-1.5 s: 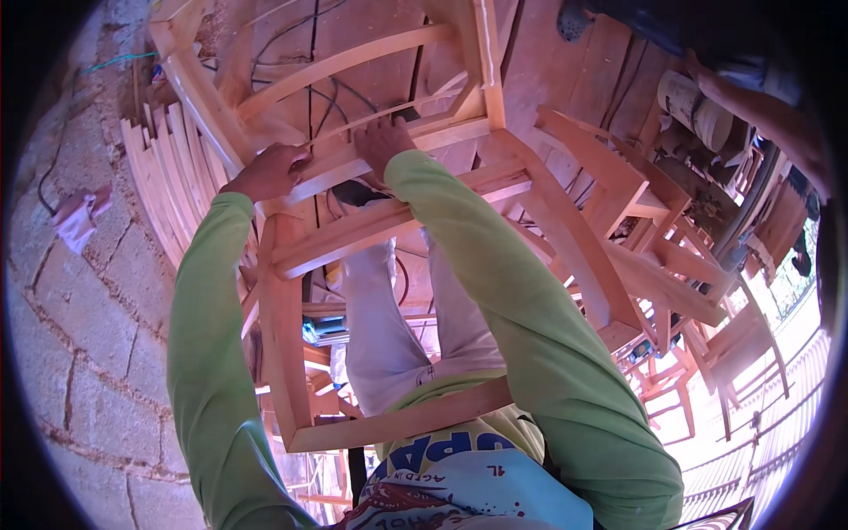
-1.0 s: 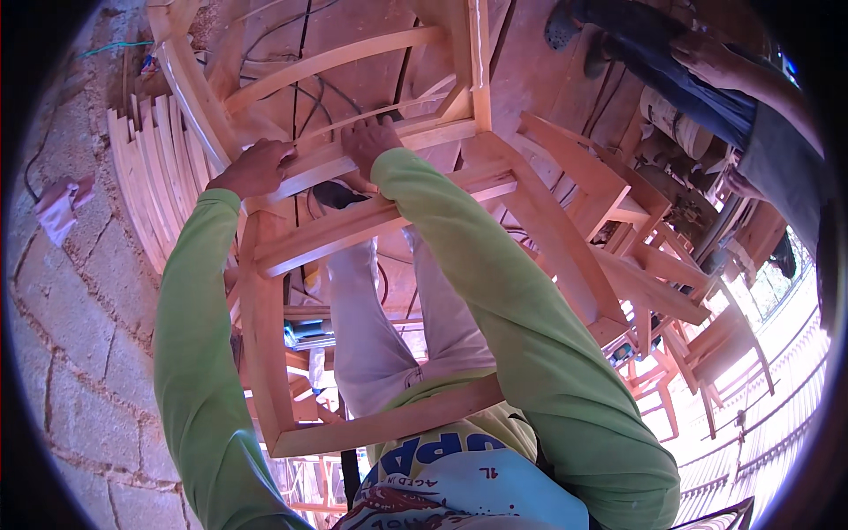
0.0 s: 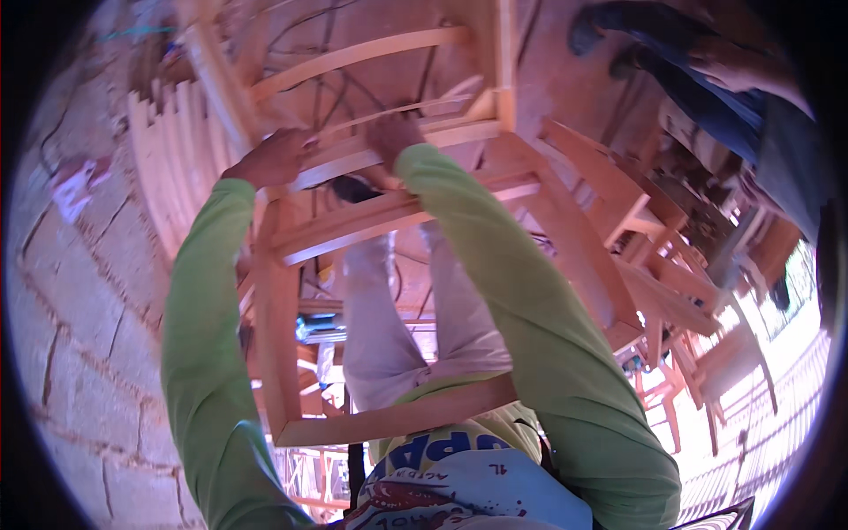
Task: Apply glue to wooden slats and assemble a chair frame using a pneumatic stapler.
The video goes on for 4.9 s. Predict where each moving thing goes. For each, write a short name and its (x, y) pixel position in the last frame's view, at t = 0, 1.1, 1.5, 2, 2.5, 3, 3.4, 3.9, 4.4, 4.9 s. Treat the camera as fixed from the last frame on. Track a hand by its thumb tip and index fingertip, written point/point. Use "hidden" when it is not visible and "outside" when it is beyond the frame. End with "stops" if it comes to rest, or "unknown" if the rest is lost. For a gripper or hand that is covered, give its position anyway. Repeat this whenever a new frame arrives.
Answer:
teal and silver pneumatic stapler: (318, 325) (318, 325) (316, 316) (312, 352) (153, 425) (193, 141) (251, 110) stops
thin wooden slat: (395, 143) (424, 107) (450, 83) (408, 117) (384, 135) (382, 139) (385, 140) stops
left hand: (302, 157)/(315, 139) (303, 353)/(306, 351) (333, 300)/(320, 318) (326, 338)/(311, 354) (180, 429)/(175, 429) (196, 123)/(198, 120) (267, 89)/(267, 90) (265, 91)/(263, 91) (264, 92)/(260, 95) (270, 93)/(267, 92)
right hand: (380, 145)/(378, 130) (425, 113)/(414, 98) (444, 100)/(441, 83) (418, 131)/(404, 107) (398, 144)/(387, 120) (386, 150)/(379, 127) (384, 153)/(379, 124) (381, 145)/(378, 126) stops

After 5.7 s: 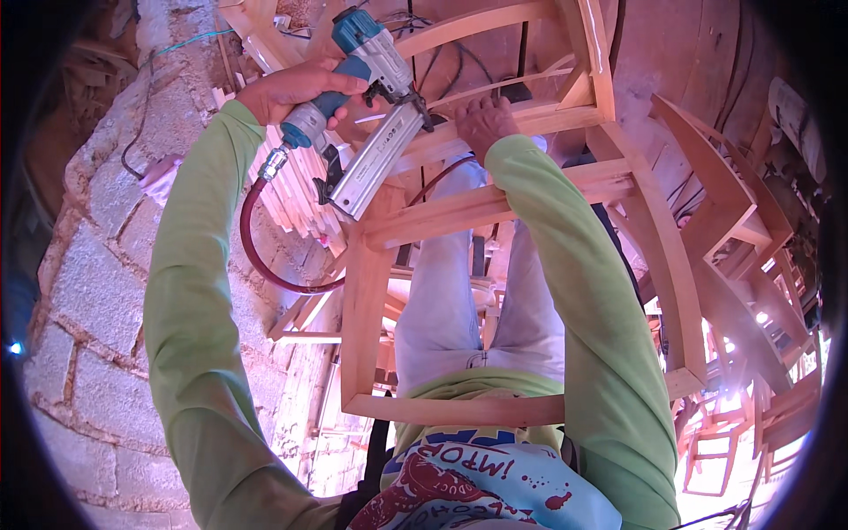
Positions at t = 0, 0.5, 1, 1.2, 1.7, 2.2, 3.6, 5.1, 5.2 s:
teal and silver pneumatic stapler: (350, 103) (354, 101) (352, 103) (353, 96) (355, 98) (286, 121) (250, 156) (413, 89) (430, 80)
thin wooden slat: (482, 127) (482, 129) (481, 128) (478, 127) (484, 127) (476, 126) (476, 124) (494, 120) (519, 111)
left hand: (367, 85)/(370, 80) (372, 81)/(376, 77) (370, 84)/(369, 83) (373, 83)/(375, 83) (372, 85)/(374, 85) (284, 110)/(294, 103) (229, 154)/(243, 132) (424, 72)/(433, 68) (441, 64)/(451, 63)
right hand: (473, 128)/(469, 108) (472, 129)/(470, 110) (472, 129)/(470, 111) (474, 128)/(472, 111) (477, 133)/(470, 111) (452, 130)/(452, 107) (401, 149)/(401, 140) (565, 104)/(548, 98) (559, 99)/(547, 94)

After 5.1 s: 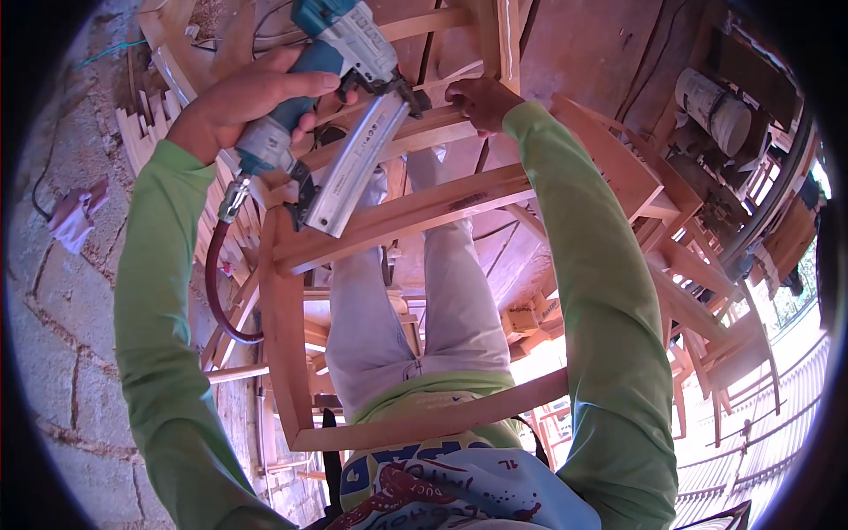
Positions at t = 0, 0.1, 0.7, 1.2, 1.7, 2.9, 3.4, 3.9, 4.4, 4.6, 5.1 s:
teal and silver pneumatic stapler: (325, 103) (342, 93) (359, 77) (357, 76) (356, 75) (355, 75) (355, 75) (356, 77) (356, 79) (356, 81) (359, 74)
thin wooden slat: (398, 130) (423, 119) (421, 123) stops
left hand: (338, 85)/(345, 81) (356, 77)/(364, 74) (382, 53)/(381, 56) (375, 53)/(375, 53) (382, 50)/(384, 53) (376, 54)/(378, 58) (374, 53)/(381, 51) unknown

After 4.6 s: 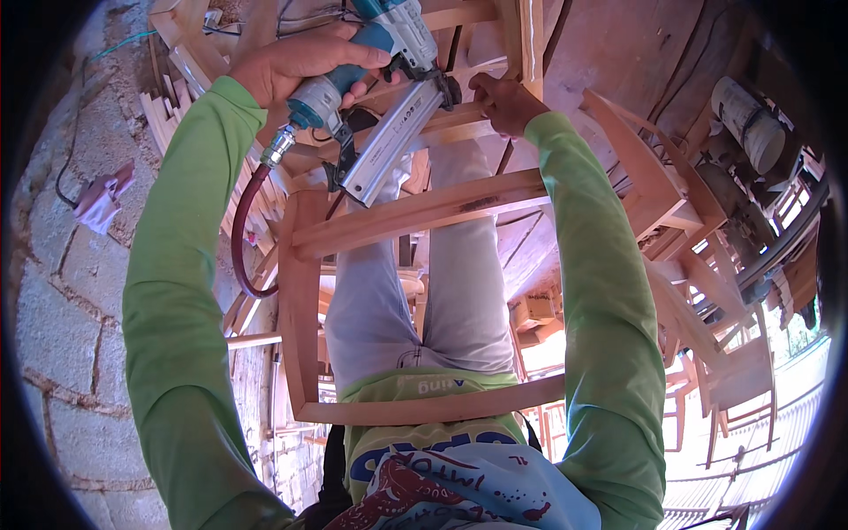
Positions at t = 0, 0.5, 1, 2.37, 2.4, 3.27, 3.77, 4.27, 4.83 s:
teal and silver pneumatic stapler: (371, 82) (375, 74) (385, 74) (169, 197) (167, 202) (199, 307) (316, 336) (341, 286) (348, 285)
thin wooden slat: (443, 118) (439, 119) (443, 119) (398, 130) (394, 132) (404, 134) (403, 122) (402, 127) (400, 132)
left hand: (391, 63)/(395, 62) (393, 60)/(396, 61) (405, 58)/(401, 65) (177, 196)/(188, 159) (173, 206)/(182, 166) (208, 308)/(205, 295) (326, 328)/(317, 323) (363, 271)/(339, 287) (356, 275)/(344, 292)
right hand: (489, 106)/(474, 95) (488, 109)/(475, 94) (485, 107)/(473, 91) (346, 134)/(344, 121) (333, 140)/(333, 127) (347, 161)/(353, 137) (365, 130)/(361, 118) (363, 125)/(361, 111) (396, 127)/(383, 109)

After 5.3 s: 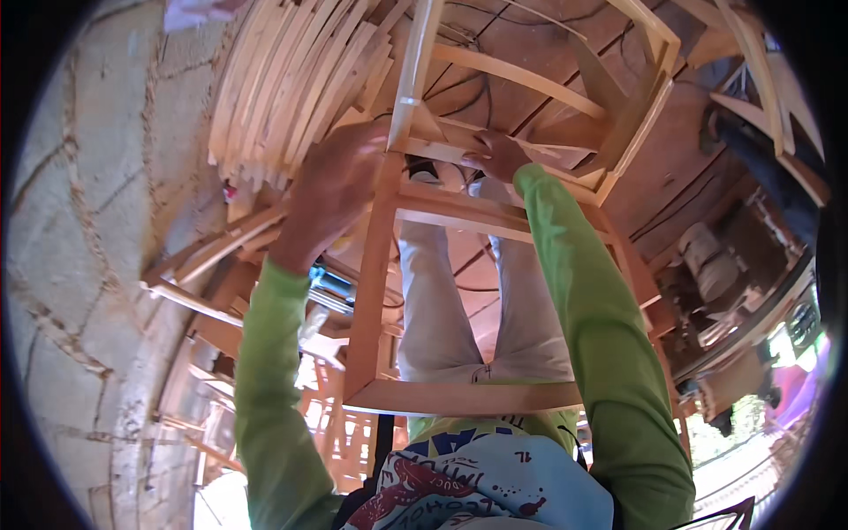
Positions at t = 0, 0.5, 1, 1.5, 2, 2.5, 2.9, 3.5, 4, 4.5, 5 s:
left hand: (372, 173)/(375, 147) (440, 157)/(445, 139) (442, 162)/(442, 133) (434, 156)/(443, 135) (430, 154)/(439, 136) (429, 154)/(442, 136) (433, 155)/(445, 138) (433, 137)/(447, 133) (434, 136)/(449, 132) (311, 113)/(312, 79) (322, 307)/(314, 303)
right hand: (463, 157)/(474, 132) (453, 159)/(468, 143) (454, 160)/(459, 146) (452, 161)/(455, 145) (449, 161)/(449, 149) (451, 161)/(453, 149) (453, 162)/(456, 155) (447, 165)/(456, 154) (446, 165)/(455, 151) (451, 164)/(462, 143) (479, 146)/(477, 136)

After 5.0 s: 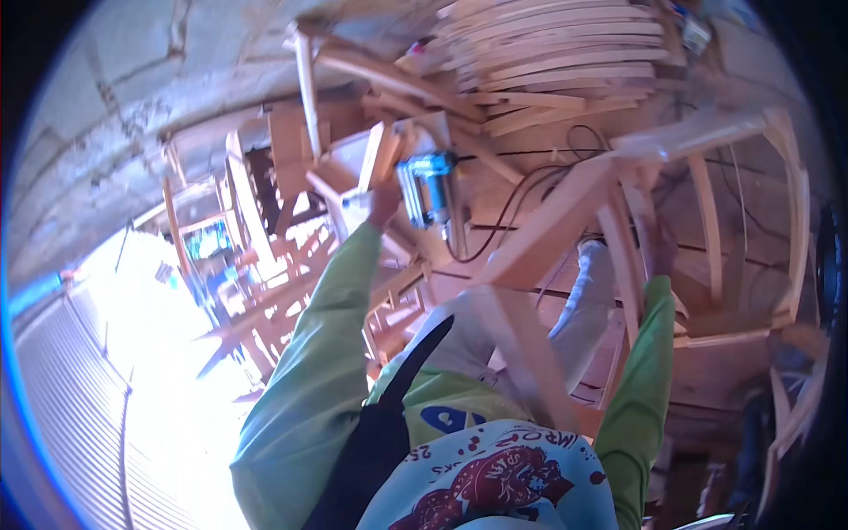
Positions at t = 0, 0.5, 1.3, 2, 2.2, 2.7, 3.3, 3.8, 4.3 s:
teal and silver pneumatic stapler: (427, 183) (425, 179) (653, 28) (727, 194) (723, 190) (721, 192) (720, 197) (724, 204) (752, 195)
thin wooden slat: (647, 232) (645, 239) (642, 251) (642, 248) (642, 250) (641, 249) (642, 250) (643, 253) (636, 242)
left hand: (402, 196)/(398, 187) (446, 193)/(420, 182) (610, 34)/outside (715, 188)/(706, 174) (712, 184)/(704, 169) (712, 187)/(703, 168) (709, 193)/(702, 173) (713, 198)/(707, 182) (732, 184)/(729, 169)
right hand: (642, 223)/(646, 216) (652, 223)/(656, 215) (626, 210)/(640, 208) (622, 207)/(633, 211) (621, 207)/(633, 211) (622, 206)/(631, 210) (622, 210)/(634, 208) (626, 211)/(634, 211) (617, 188)/(620, 186)

